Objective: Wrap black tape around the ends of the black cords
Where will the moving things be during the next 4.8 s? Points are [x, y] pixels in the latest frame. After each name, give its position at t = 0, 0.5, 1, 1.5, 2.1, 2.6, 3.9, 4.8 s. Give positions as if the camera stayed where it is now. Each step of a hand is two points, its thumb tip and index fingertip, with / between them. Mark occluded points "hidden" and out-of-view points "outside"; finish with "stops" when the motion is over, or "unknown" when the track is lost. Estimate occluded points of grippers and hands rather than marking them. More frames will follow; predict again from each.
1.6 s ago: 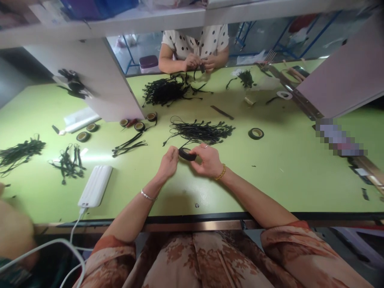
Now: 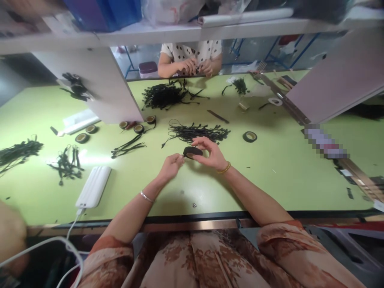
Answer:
black tape roll: [193, 152] [189, 155] [189, 158] [190, 156] [192, 153] [186, 157] [187, 163] [189, 161]
black cord with connectors: [183, 157] [180, 154] [182, 156] [188, 166] [183, 158] [178, 153] [182, 156] [184, 159]
left hand: [185, 156]/[182, 164] [182, 152]/[178, 158] [181, 157]/[182, 164] [191, 169]/[188, 168] [184, 159]/[182, 166] [179, 150]/[173, 159] [181, 157]/[180, 162] [184, 162]/[181, 164]
right hand: [193, 157]/[192, 147] [190, 162]/[188, 149] [184, 169]/[182, 153] unknown

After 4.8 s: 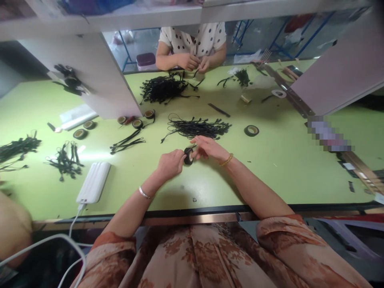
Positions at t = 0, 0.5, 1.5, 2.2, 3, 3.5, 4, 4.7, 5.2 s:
black tape roll: [188, 156] [191, 150] [185, 152] [191, 149] [188, 151] [187, 143] [194, 148] [186, 153] [184, 150]
black cord with connectors: [184, 154] [189, 162] [180, 149] [188, 159] [181, 156] [182, 154] [184, 154] [180, 150] [179, 149]
left hand: [184, 157]/[181, 160] [189, 163]/[185, 165] [182, 148]/[178, 155] [189, 160]/[185, 164] [186, 150]/[177, 161] [183, 155]/[184, 157] [185, 154]/[184, 160] [182, 146]/[178, 156] [178, 151]/[179, 153]
right hand: [191, 140]/[191, 146] [190, 147]/[193, 143] [189, 156]/[188, 148] [190, 147]/[196, 140] [190, 146]/[187, 142] [189, 146]/[193, 137] [196, 140]/[197, 140] [188, 154]/[187, 143] [186, 150]/[184, 145]

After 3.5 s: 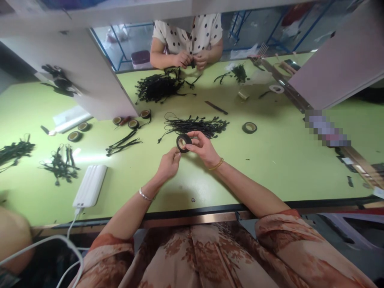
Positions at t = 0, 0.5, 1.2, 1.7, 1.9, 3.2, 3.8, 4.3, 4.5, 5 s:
black tape roll: [184, 143] [190, 148] [183, 153] [181, 150] [183, 157] [188, 146] [181, 150] [183, 151] [187, 153] [187, 147]
black cord with connectors: [179, 154] [182, 155] [176, 150] [176, 149] [178, 151] [184, 161] [173, 151] [179, 156] [182, 160] [180, 157]
left hand: [180, 155]/[182, 157] [182, 154]/[181, 161] [178, 146]/[175, 157] [175, 151]/[176, 153] [178, 153]/[178, 154] [188, 161]/[181, 166] [174, 145]/[172, 154] [182, 156]/[181, 160] [186, 161]/[183, 163] [182, 157]/[179, 158]
right hand: [185, 147]/[189, 137] [192, 140]/[194, 139] [184, 154]/[183, 143] [183, 150]/[181, 145] [184, 151]/[181, 146] [187, 143]/[193, 138] [183, 155]/[188, 147] [186, 143]/[182, 143] [181, 151]/[186, 145] [189, 145]/[197, 140]

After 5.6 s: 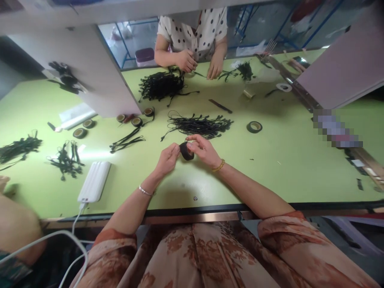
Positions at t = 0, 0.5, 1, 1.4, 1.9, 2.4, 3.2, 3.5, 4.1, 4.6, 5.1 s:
black tape roll: [187, 150] [188, 151] [186, 151] [186, 148] [190, 147] [184, 150] [191, 155] [191, 153] [190, 153] [189, 154] [195, 148]
black cord with connectors: [179, 149] [180, 149] [180, 150] [181, 152] [186, 159] [178, 149] [182, 149] [181, 150] [181, 151] [182, 154] [183, 163]
left hand: [180, 147]/[178, 155] [180, 150]/[180, 152] [180, 152]/[179, 156] [183, 153]/[181, 158] [187, 159]/[187, 161] [176, 149]/[177, 152] [180, 152]/[181, 151] [182, 152]/[179, 154] [181, 150]/[180, 156] [183, 152]/[179, 160] [189, 153]/[184, 162]
right hand: [186, 146]/[187, 142] [186, 153]/[184, 146] [182, 156]/[182, 146] [188, 153]/[185, 141] [188, 146]/[193, 138] [184, 150]/[191, 148] [183, 153]/[186, 149] [182, 153]/[184, 152] [181, 155]/[183, 154] [182, 156]/[185, 157] [191, 147]/[190, 148]

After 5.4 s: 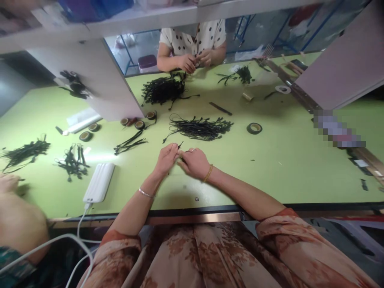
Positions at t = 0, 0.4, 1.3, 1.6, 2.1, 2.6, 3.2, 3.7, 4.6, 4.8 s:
black cord with connectors: [178, 150] [180, 149] [184, 153] [180, 148] [185, 152] [183, 153] [133, 146] [129, 144] hidden hidden
black cord with connectors: [150, 125] [150, 125] [150, 125] [150, 125] [150, 125] [150, 125] [150, 125] [148, 127] [177, 141] [181, 146]
left hand: [177, 143]/[175, 154] [181, 146]/[178, 157] [184, 151]/[182, 162] [167, 139]/[171, 143] [183, 154]/[181, 157] [180, 154]/[177, 158] [139, 142]/[134, 136] [141, 142]/[139, 139] [173, 145]/[175, 148] [176, 147]/[178, 151]
right hand: [179, 162]/[179, 155] [181, 152]/[183, 147] [188, 149]/[192, 154] [194, 139]/[198, 147] [187, 153]/[191, 156] [188, 151]/[197, 158] [188, 143]/[188, 147] [149, 129]/[147, 128] [181, 144]/[183, 146] [189, 147]/[187, 149]

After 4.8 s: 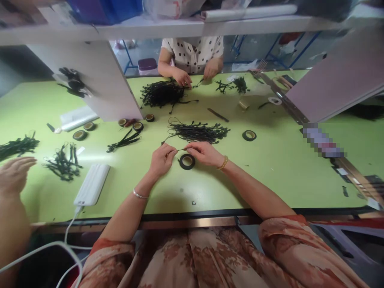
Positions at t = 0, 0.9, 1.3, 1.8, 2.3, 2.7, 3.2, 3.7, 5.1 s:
black tape roll: [187, 162] [187, 162] [187, 162] [187, 162] [183, 155] [181, 154] [180, 155] [182, 153] [189, 163]
black cord with connectors: [180, 150] [187, 154] [191, 153] [168, 141] [176, 147] [176, 150] [175, 150] [180, 152] [188, 159]
left hand: [175, 151]/[177, 155] [179, 157]/[179, 160] [181, 158]/[180, 162] [170, 147]/[169, 149] [175, 152]/[174, 150] [174, 148]/[173, 152] [176, 151]/[172, 154] [179, 153]/[178, 153] [187, 164]/[187, 166]
right hand: [188, 151]/[185, 153] [194, 154]/[201, 159] [200, 150]/[206, 155] [190, 156]/[193, 158] [186, 159]/[186, 159] [183, 158]/[185, 161] [181, 159]/[184, 161] [182, 159]/[184, 161] [189, 158]/[185, 154]

